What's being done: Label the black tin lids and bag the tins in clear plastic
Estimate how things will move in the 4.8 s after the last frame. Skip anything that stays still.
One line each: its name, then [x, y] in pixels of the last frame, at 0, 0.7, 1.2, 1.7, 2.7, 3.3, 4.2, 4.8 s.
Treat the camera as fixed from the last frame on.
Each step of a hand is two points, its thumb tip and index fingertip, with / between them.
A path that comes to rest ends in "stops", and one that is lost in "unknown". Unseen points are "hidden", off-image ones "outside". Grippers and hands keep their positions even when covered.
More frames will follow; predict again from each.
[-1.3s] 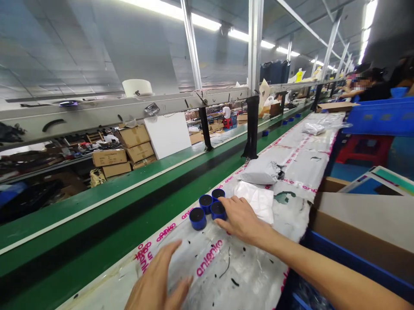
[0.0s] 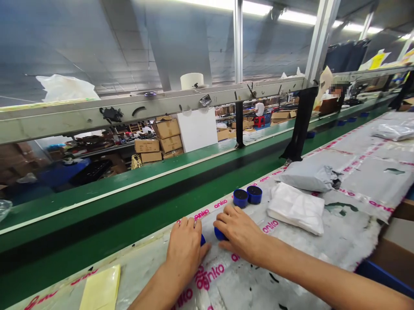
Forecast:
blue tin with black lid: [202, 240] [190, 238] [195, 230] [195, 231] hidden hidden [195, 234] [195, 234]
blue tin with black lid: [220, 232] [218, 228] [213, 221] [214, 223] hidden [217, 225] stops
blue tin with black lid: [240, 198] [240, 198] [240, 198] [237, 196] [221, 211] [230, 213] [227, 212] [232, 215]
left hand: [204, 242]/[201, 226] [189, 251]/[191, 225] [200, 236]/[194, 227] [204, 233]/[196, 214] [226, 214]/[217, 202] [217, 234]/[216, 212] [238, 217]/[224, 196] [212, 225]/[207, 212]
right hand: [221, 241]/[218, 229] [216, 242]/[213, 221] [207, 237]/[215, 216] [241, 203]/[232, 189] [238, 219]/[217, 202] [235, 216]/[228, 193] [247, 206]/[234, 192] [256, 203]/[243, 185]

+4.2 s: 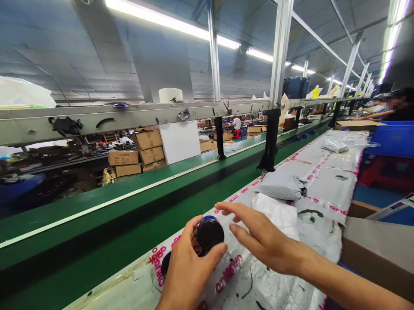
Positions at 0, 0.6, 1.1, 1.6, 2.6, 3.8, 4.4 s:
blue tin with black lid: [233, 208] [231, 208] [228, 223] stops
left hand: [221, 241]/[205, 216] [191, 255]/[187, 238] unknown
right hand: [229, 228]/[215, 212] [238, 221]/[225, 202] [255, 202]/[249, 196] [246, 264]/[240, 259] outside [203, 277]/[202, 280] [209, 281]/[205, 285]

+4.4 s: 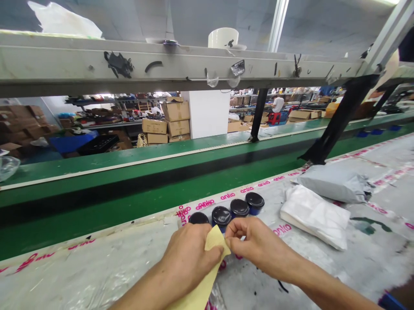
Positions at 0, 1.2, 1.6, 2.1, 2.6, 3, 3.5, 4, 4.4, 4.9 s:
yellow sticker sheet: [208, 265] [216, 265] [229, 249] hidden hidden hidden hidden hidden hidden hidden
left hand: [215, 247]/[206, 252] [214, 267]/[208, 271] [236, 253]/[238, 250] [253, 236]/[256, 211] [258, 206]/[253, 198] stops
right hand: [234, 244]/[230, 247] [237, 233]/[238, 236] [267, 191]/[267, 194] [263, 193]/[260, 196] unknown

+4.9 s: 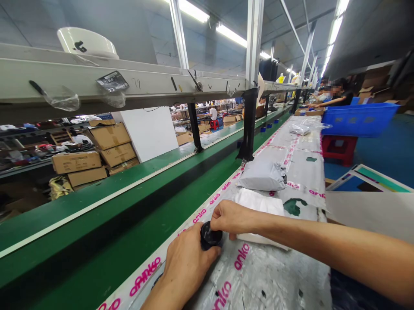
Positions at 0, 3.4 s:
blue tin with black lid: [210, 236] [208, 255]
left hand: [213, 250]/[209, 237] outside
right hand: [215, 229]/[219, 232] outside

